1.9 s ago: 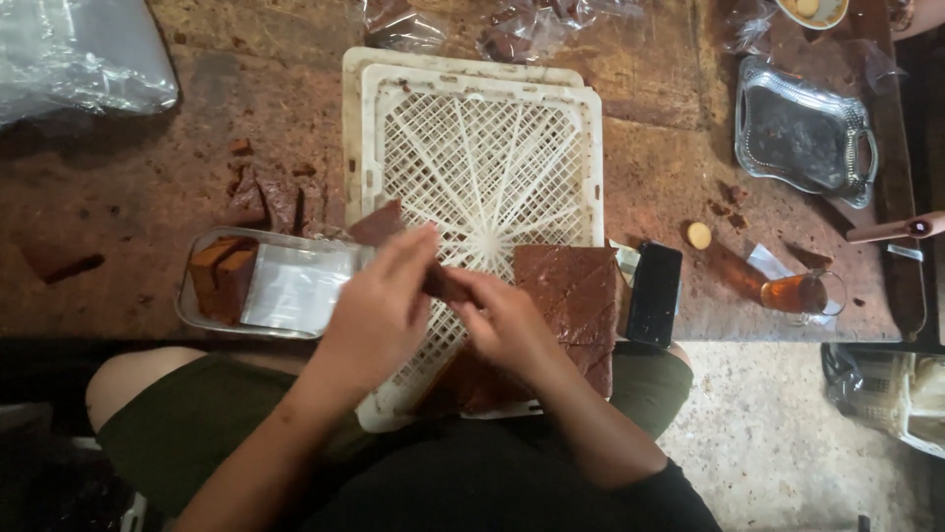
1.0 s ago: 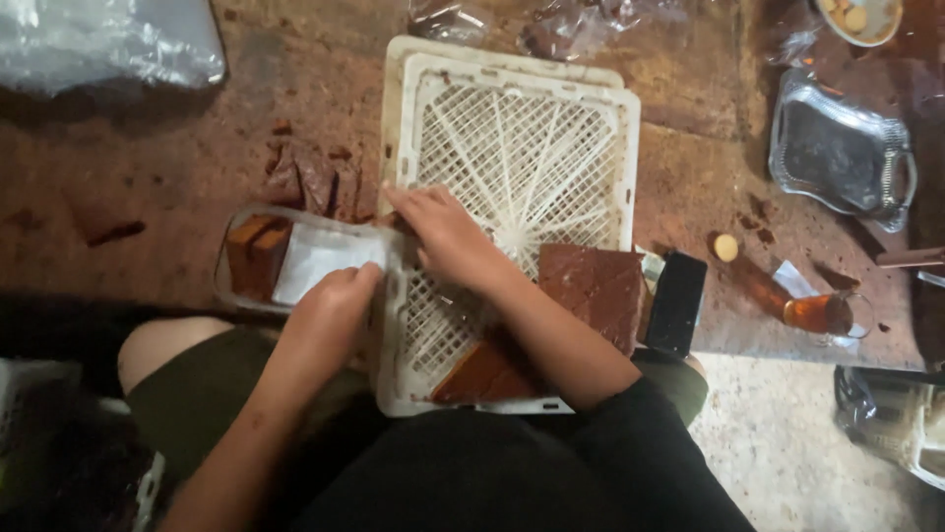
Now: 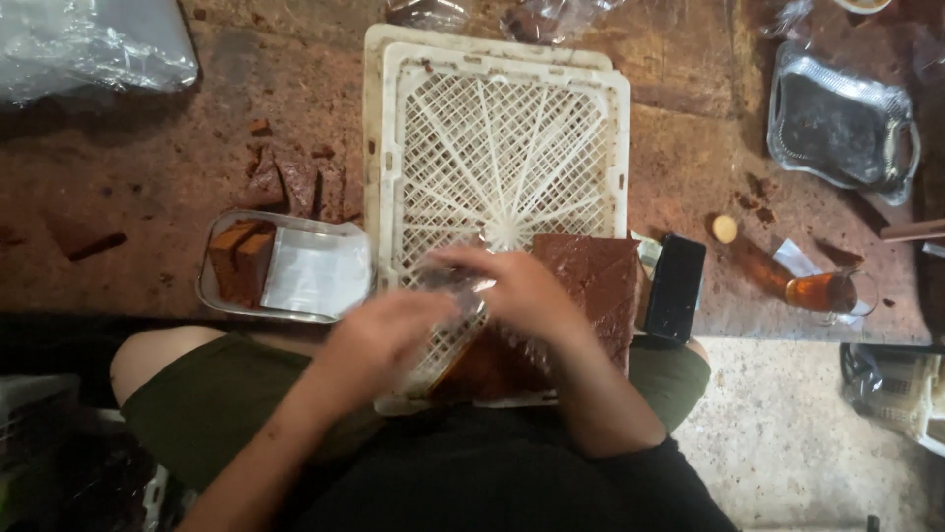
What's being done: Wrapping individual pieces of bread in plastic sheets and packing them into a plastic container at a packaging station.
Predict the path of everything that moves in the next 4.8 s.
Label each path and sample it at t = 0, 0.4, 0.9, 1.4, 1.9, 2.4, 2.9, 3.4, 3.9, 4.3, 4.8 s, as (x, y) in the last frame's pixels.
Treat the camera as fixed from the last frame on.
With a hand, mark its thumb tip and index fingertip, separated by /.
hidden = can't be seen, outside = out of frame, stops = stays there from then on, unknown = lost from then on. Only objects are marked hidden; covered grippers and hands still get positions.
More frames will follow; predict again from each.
brown bread slice: hidden (463, 273) (472, 274) (483, 275) (554, 170) hidden hidden hidden hidden hidden hidden
brown bread slice: (470, 372) (470, 372) (470, 372) (470, 372) (470, 372) (471, 346) (441, 290) (486, 260) hidden hidden hidden
brown bread slice: hidden hidden hidden hidden hidden hidden hidden hidden (501, 325) (471, 301) (512, 324)
clear plastic sheet: (316, 272) (326, 274) (391, 252) (444, 248) (551, 178) hidden hidden hidden hidden hidden hidden
clear plastic sheet: hidden hidden hidden hidden (300, 270) (321, 269) (430, 275) (484, 268) hidden hidden hidden
clear plastic sheet: hidden hidden hidden hidden hidden hidden hidden (319, 272) (321, 266) (400, 282) (528, 329)
left hand: (421, 326)/(441, 301) (356, 298)/(351, 294) (407, 276)/(420, 259) (454, 292)/(484, 232) (363, 299)/(385, 289) (353, 307)/(356, 303) (408, 307)/(423, 259) (484, 361)/(516, 335) (345, 312)/(348, 305) (386, 313)/(406, 276) (408, 318)/(424, 296)
right hand: (462, 281)/(450, 256) (475, 280)/(492, 290) (516, 334)/(477, 313) (515, 304)/(497, 266) (550, 280)/(542, 235) (486, 357)/(463, 343) (474, 311)/(458, 290) (485, 309)/(520, 243) (569, 273)/(584, 251) (462, 337)/(475, 316) (537, 315)/(518, 291)

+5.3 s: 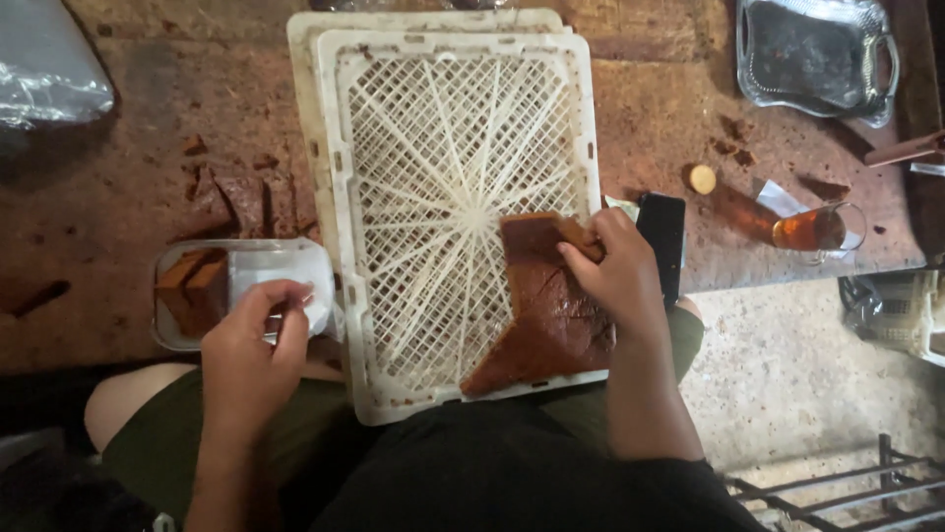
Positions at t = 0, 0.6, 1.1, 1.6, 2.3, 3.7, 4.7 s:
brown bread slice: (573, 236) (413, 277) hidden hidden hidden hidden hidden
brown bread slice: hidden hidden (471, 333) (464, 301) (439, 281) hidden hidden
brown bread slice: hidden (375, 223) (375, 223) (375, 223) (375, 223) (413, 55) hidden
brown bread slice: hidden (391, 240) (391, 240) (391, 240) (391, 240) (391, 240) (414, 269)
clear plastic sheet: (286, 284) (421, 280) hidden hidden hidden hidden hidden
clear plastic sheet: hidden (274, 292) (280, 282) (290, 276) (437, 300) hidden hidden
clear plastic sheet: hidden hidden hidden hidden (270, 290) (397, 57) hidden
left hand: (302, 305)/(307, 293) (441, 355)/(467, 316) (327, 317)/(317, 309) (322, 299)/(341, 271) (387, 346)/(406, 309) (381, 314)/(392, 285) (418, 303)/(395, 264)
right hand: (558, 249)/(591, 242) (461, 300)/(450, 284) (481, 321)/(442, 297) (475, 334)/(450, 286) (460, 276)/(418, 247) (425, 234)/(400, 199) (426, 310)/(414, 248)

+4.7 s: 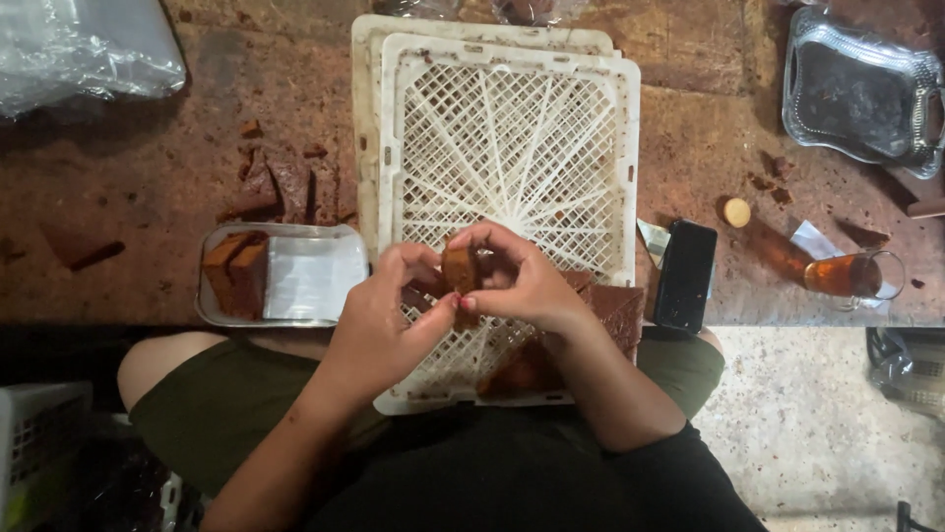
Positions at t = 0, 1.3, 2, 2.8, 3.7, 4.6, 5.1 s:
brown bread slice: (461, 266) (478, 260) (531, 253) (460, 286) hidden hidden hidden
brown bread slice: hidden hidden hidden (560, 291) (560, 291) (490, 220) hidden
clear plastic sheet: hidden hidden hidden hidden (320, 274) (502, 248) hidden
clear plastic sheet: hidden hidden hidden hidden hidden (301, 275) (323, 272)
left hand: (456, 300)/(439, 260) (466, 293)/(456, 256) (421, 295)/(423, 273) (350, 306)/(376, 277) (350, 316)/(353, 299) (387, 307)/(385, 280) (357, 304)/(364, 289)
right hand: (461, 308)/(455, 247) (466, 304)/(469, 246) (527, 262)/(551, 229) (458, 309)/(468, 287) (566, 269)/(570, 225) (549, 306)/(520, 258) (548, 294)/(562, 262)

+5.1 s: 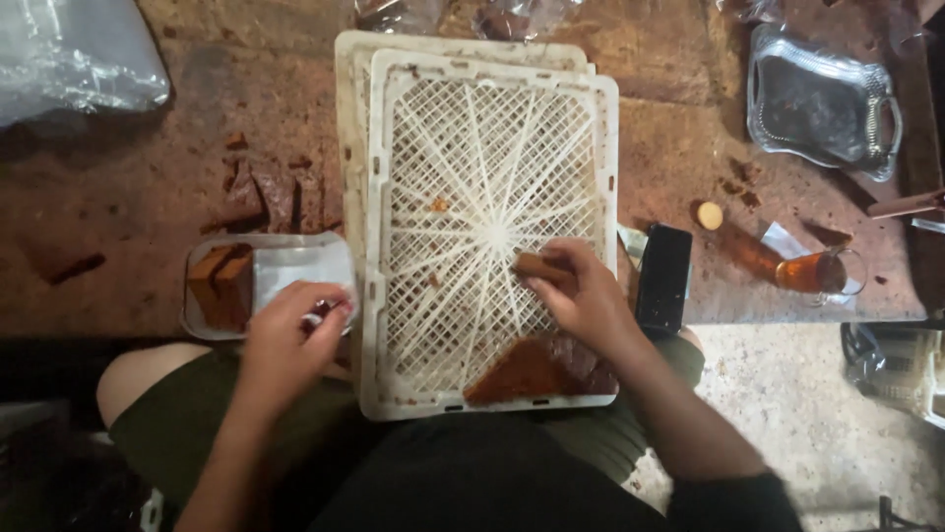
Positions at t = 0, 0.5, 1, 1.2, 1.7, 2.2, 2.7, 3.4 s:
brown bread slice: (540, 267) (467, 325) hidden hidden hidden hidden hidden hidden
brown bread slice: hidden (581, 296) (530, 294) (488, 295) (477, 298) (452, 306) (571, 24) hidden
brown bread slice: hidden (616, 330) (616, 330) (616, 330) (616, 330) (616, 330) (616, 330) (537, 292)
clear plastic sheet: (307, 275) (462, 320) hidden hidden hidden hidden hidden hidden
clear plastic sheet: hidden (298, 288) (302, 273) (301, 276) (314, 282) (442, 303) (574, 22) hidden
clear plastic sheet: hidden hidden hidden hidden hidden (298, 291) (298, 278) (389, 273)
left hand: (342, 307)/(349, 292) (424, 327)/(443, 304) (328, 306)/(335, 300) (336, 309)/(342, 291) (359, 329)/(363, 323) (433, 313)/(440, 271) (341, 319)/(356, 304) (367, 308)/(390, 275)
right hand: (531, 293)/(543, 261) (466, 300)/(435, 292) (528, 328)/(518, 287) (503, 325)/(495, 287) (496, 318)/(487, 283) (452, 316)/(471, 316) (581, 253)/(578, 209) (536, 289)/(547, 292)

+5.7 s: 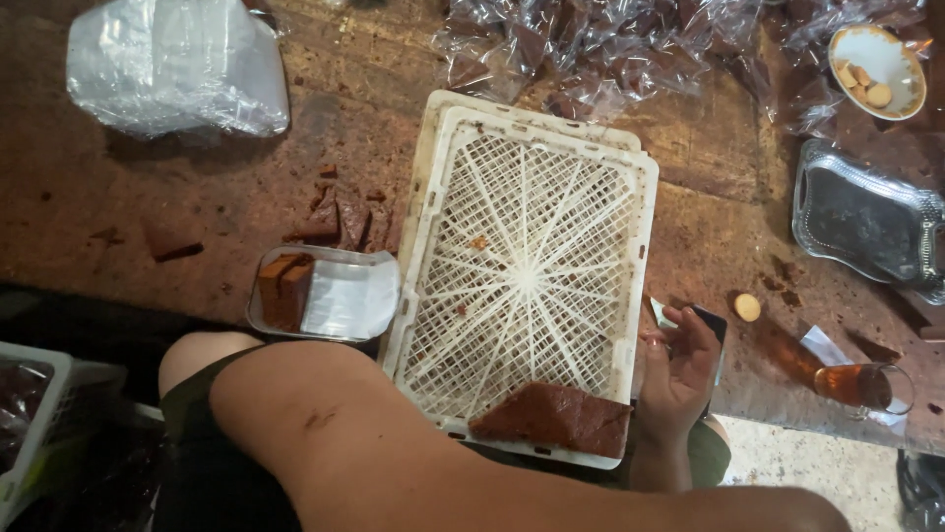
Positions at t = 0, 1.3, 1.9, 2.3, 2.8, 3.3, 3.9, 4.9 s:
brown bread slice: (505, 417) hidden (497, 292) (444, 297) hidden hidden hidden hidden
brown bread slice: (543, 409) (543, 409) (543, 409) (536, 403) (526, 395) (513, 312) hidden hidden
clear plastic sheet: (350, 297) (350, 297) (350, 294) (451, 310) hidden hidden hidden hidden
clear plastic sheet: hidden hidden hidden (340, 293) (348, 291) (437, 308) hidden hidden
left hand: (579, 481)/(591, 469) (541, 223)/(581, 209) (370, 323)/(376, 311) (461, 374)/(488, 336) (366, 315)/(367, 311) (425, 337)/(447, 316) (381, 336)/(387, 326) (380, 348)/(384, 326)
right hand: (657, 342)/(688, 314) (502, 442)/(485, 401) (525, 321)/(524, 299) (473, 338)/(479, 298) (518, 441)/(523, 368) (523, 333)/(540, 328) (575, 292)/(572, 246) (600, 333)/(600, 293)

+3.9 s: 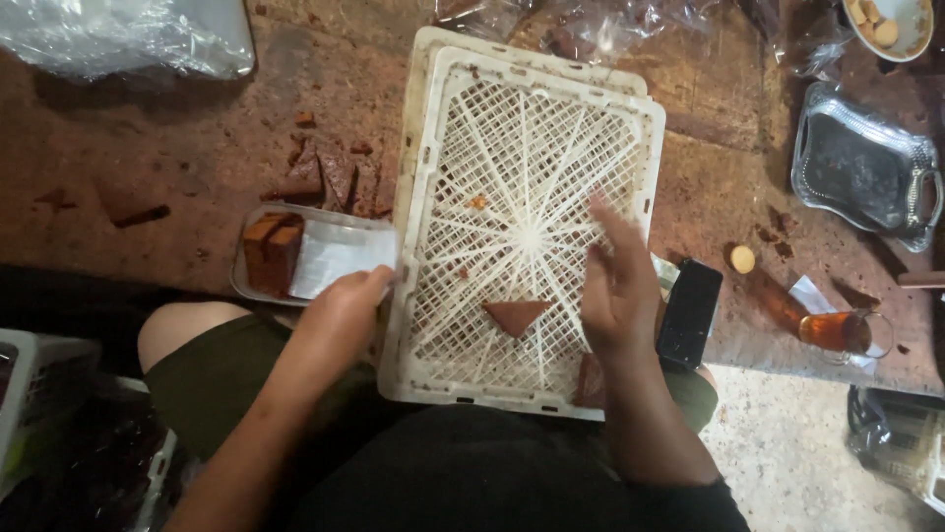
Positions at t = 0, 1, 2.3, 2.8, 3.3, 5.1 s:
brown bread slice: (589, 383) (589, 383) (457, 298) (457, 291) hidden hidden
clear plastic sheet: hidden (344, 257) (427, 265) (452, 282) (410, 297) hidden
left hand: (383, 300)/(389, 289) (382, 312)/(385, 290) (422, 309)/(459, 237) (436, 299)/(477, 257) (517, 322)/(513, 310) (425, 343)/(454, 320)
right hand: (596, 250)/(594, 201) (616, 291)/(619, 250) (481, 320)/(472, 306) (475, 313)/(459, 298) (498, 269)/(498, 278) (742, 275)/(790, 264)

